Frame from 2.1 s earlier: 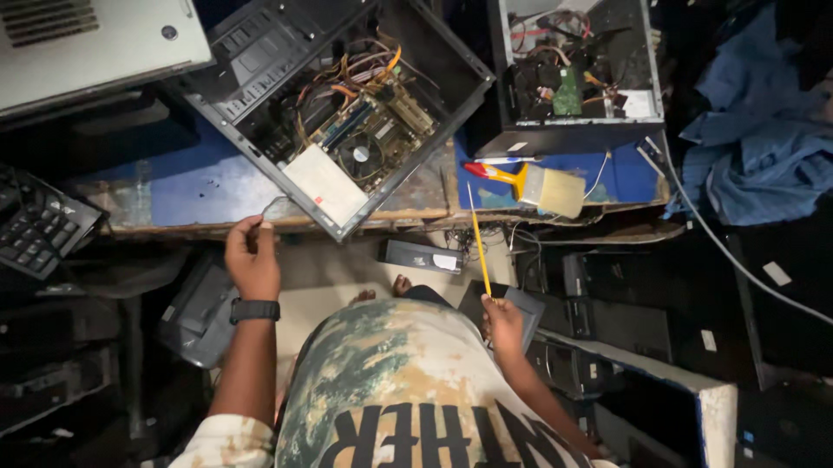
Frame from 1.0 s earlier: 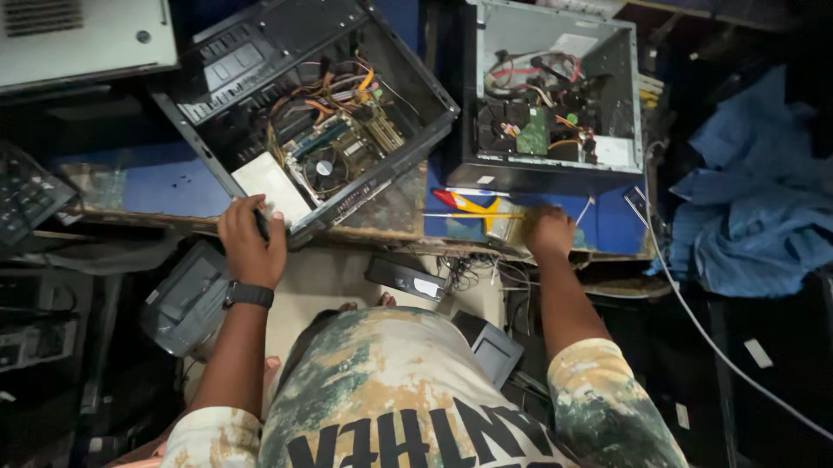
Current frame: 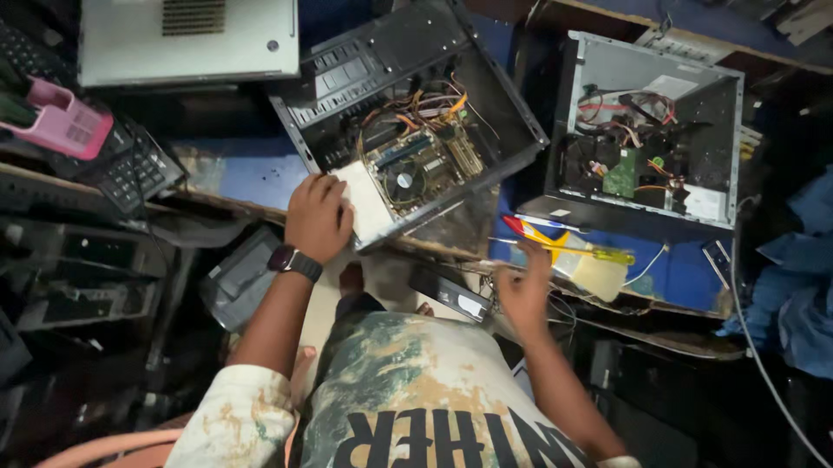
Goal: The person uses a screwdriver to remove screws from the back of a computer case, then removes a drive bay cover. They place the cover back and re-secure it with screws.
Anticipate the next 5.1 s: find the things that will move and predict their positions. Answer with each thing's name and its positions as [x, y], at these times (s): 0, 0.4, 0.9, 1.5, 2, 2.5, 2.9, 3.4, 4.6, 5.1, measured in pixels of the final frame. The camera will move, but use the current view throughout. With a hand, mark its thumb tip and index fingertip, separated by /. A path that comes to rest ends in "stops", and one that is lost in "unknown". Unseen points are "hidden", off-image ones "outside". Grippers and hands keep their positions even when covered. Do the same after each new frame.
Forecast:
grey power supply with white label: [362, 203] [361, 190] [368, 188] [372, 175] [368, 161] [400, 153] [438, 139] [432, 148] [393, 145] [390, 147]
left hand: [349, 207]/[343, 185] [343, 188]/[340, 160] [344, 173]/[346, 150] [358, 152]/[337, 141] [330, 124]/[323, 102] [303, 168]/[300, 149] [317, 169]/[318, 151] [335, 162]/[339, 147] [322, 160]/[324, 143] [325, 168]/[323, 152]
right hand: [500, 263]/[520, 244] [356, 200]/[359, 168] [355, 187]/[362, 157] [356, 198]/[369, 148] [346, 179]/[381, 135] [395, 160]/[437, 110] [434, 143]/[473, 82] [441, 134]/[481, 96] [408, 126]/[421, 105] [385, 155]/[414, 90]

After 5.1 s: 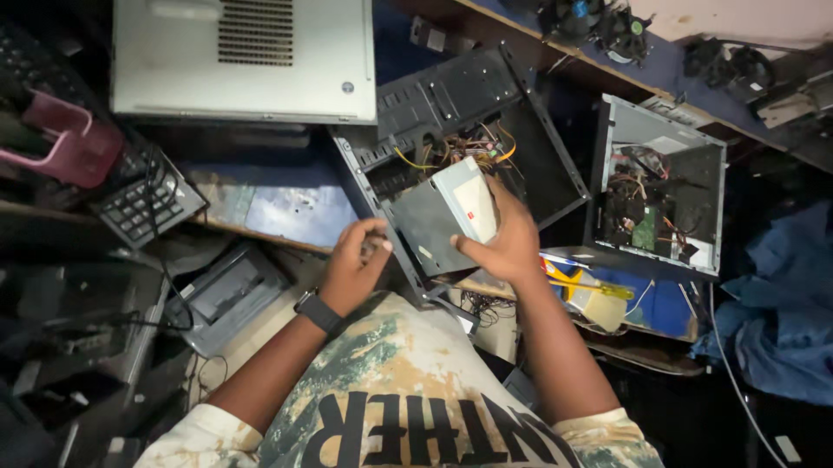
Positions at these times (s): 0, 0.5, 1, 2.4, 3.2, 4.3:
grey power supply with white label: [446, 218] [424, 238] [416, 255] [422, 275] [427, 282] [433, 279]
left hand: [388, 244]/[384, 225] [412, 230]/[400, 207] [401, 239]/[395, 222] [423, 241]/[394, 233] [430, 244]/[400, 237] [432, 250]/[427, 223]
right hand: [457, 241]/[490, 177] [415, 271]/[431, 224] [421, 252]/[420, 231] [439, 278]/[445, 277] [438, 320]/[437, 316] [417, 308]/[415, 301]

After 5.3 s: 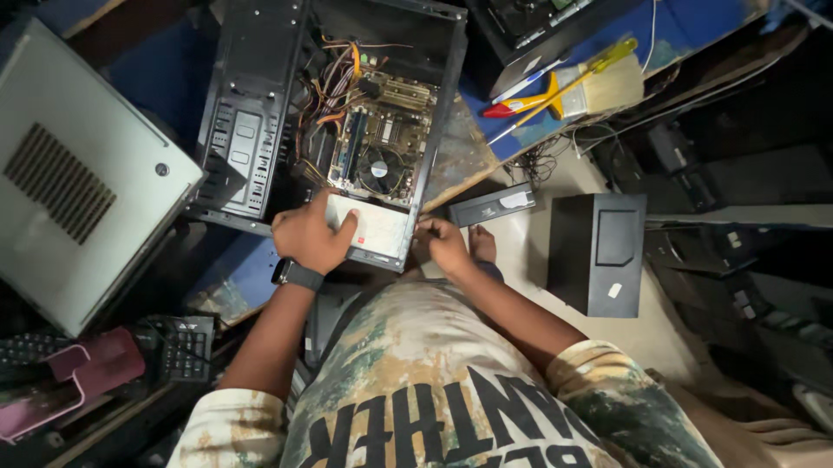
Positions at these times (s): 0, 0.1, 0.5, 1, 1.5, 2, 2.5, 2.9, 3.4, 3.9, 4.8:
long yellow screwdriver: [565, 90] [565, 90] [565, 90] [565, 90] [565, 90] [566, 111] [566, 107] [537, 219] [586, 254] [557, 259] [554, 277]
grey power supply with white label: [368, 226] [366, 226] [362, 224] [357, 224] [354, 234] [368, 247] stops
left hand: [354, 213]/[334, 190] [352, 211]/[332, 189] [350, 211]/[334, 191] [350, 210]/[330, 192] [348, 222]/[325, 198] [359, 300]/[338, 298] [416, 313]/[406, 307] [387, 302]/[383, 297] [282, 284]/[273, 282] [288, 268]/[280, 262] [281, 263]/[277, 265]
right hand: [415, 229]/[414, 231] [416, 231]/[414, 230] [411, 225]/[410, 227] [411, 228]/[408, 225] [449, 228]/[448, 220] [551, 130]/[544, 111] [555, 120]/[533, 111] [541, 220]/[534, 219] [578, 231]/[565, 235] [563, 254]/[545, 241] [555, 264]/[538, 251]

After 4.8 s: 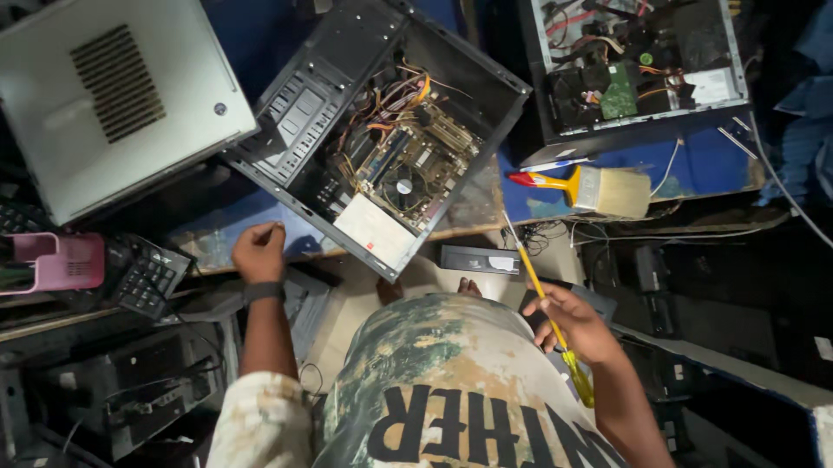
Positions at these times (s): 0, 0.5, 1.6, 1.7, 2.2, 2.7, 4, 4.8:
long yellow screwdriver: [547, 307] [568, 315] [675, 427] [675, 427] [664, 429] [672, 444] [558, 351] [552, 333]
small metal screw: hidden [407, 255] [515, 319] [515, 322] [502, 321] [498, 318] [436, 265] [431, 257]
left hand: [280, 225]/[274, 226] [405, 263]/[407, 253] [510, 327]/[510, 313] [509, 330]/[512, 317] [495, 323]/[500, 312] [492, 321]/[495, 309] [448, 278]/[446, 262] [441, 266]/[439, 253]
right hand: [544, 303]/[529, 289] [556, 319]/[537, 301] [608, 367]/[580, 357] [608, 368]/[579, 356] [603, 370]/[574, 355] [599, 372]/[569, 362] [547, 344]/[542, 355] [539, 334]/[533, 346]

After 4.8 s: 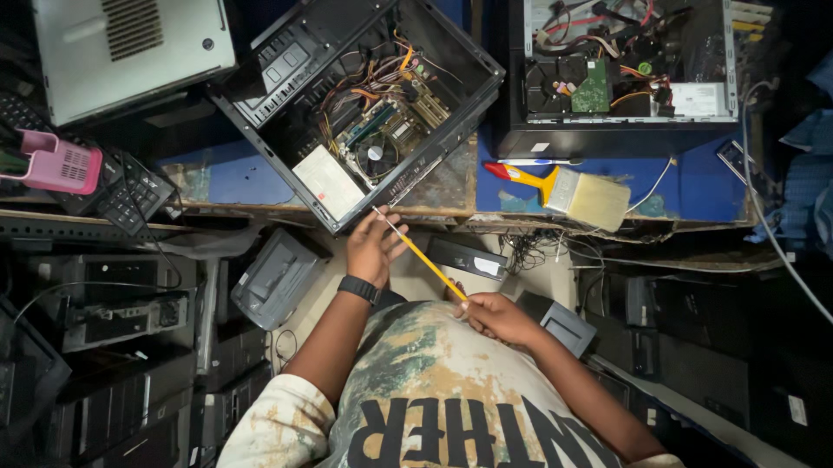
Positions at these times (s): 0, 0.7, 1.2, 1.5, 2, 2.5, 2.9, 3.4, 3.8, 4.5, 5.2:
grey power supply with white label: [328, 182] [328, 182] [328, 182] [333, 180] [340, 183] [344, 176] stops
left hand: [381, 218]/[386, 209] [381, 218]/[385, 209] [380, 233]/[379, 247] [330, 162]/[294, 138] [340, 160]/[309, 152] [340, 152]/[309, 148] stops
right hand: [465, 306]/[458, 318] [466, 309]/[457, 317] [468, 317]/[463, 312] [472, 304]/[469, 301] [469, 317]/[477, 314] [475, 310]/[482, 306] [476, 309]/[485, 308] [474, 306]/[486, 300] [469, 310]/[476, 311] [467, 304]/[481, 301] [466, 313]/[481, 304]

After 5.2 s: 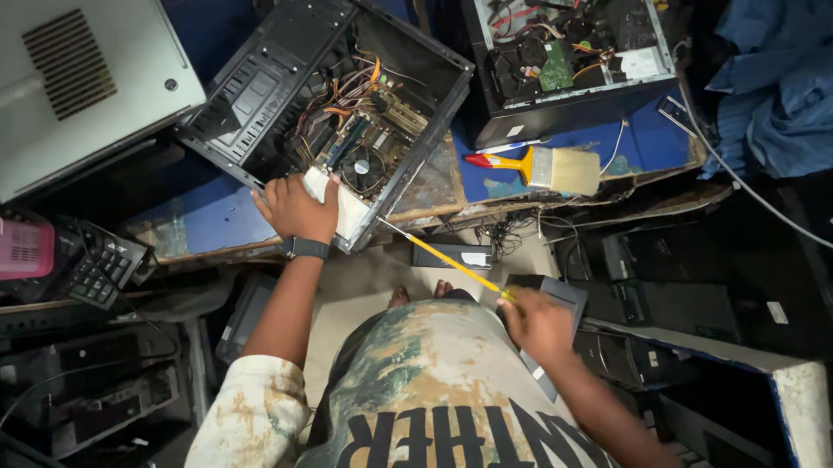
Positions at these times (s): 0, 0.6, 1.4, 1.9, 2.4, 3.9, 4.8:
long yellow screwdriver: [457, 266] [455, 265] [454, 272] [449, 274] [453, 270] [455, 266] [471, 241]
left hand: [336, 179]/[302, 179] [336, 180]/[305, 178] [337, 178]/[302, 175] [338, 179]/[306, 179] [337, 178]/[306, 179] [338, 178]/[306, 180] [208, 212]/[199, 205]
right hand: [501, 306]/[510, 294] [502, 291]/[499, 309] [497, 306]/[496, 312] [492, 310]/[494, 323] [499, 304]/[500, 317] [492, 300]/[497, 302] [503, 290]/[498, 300]

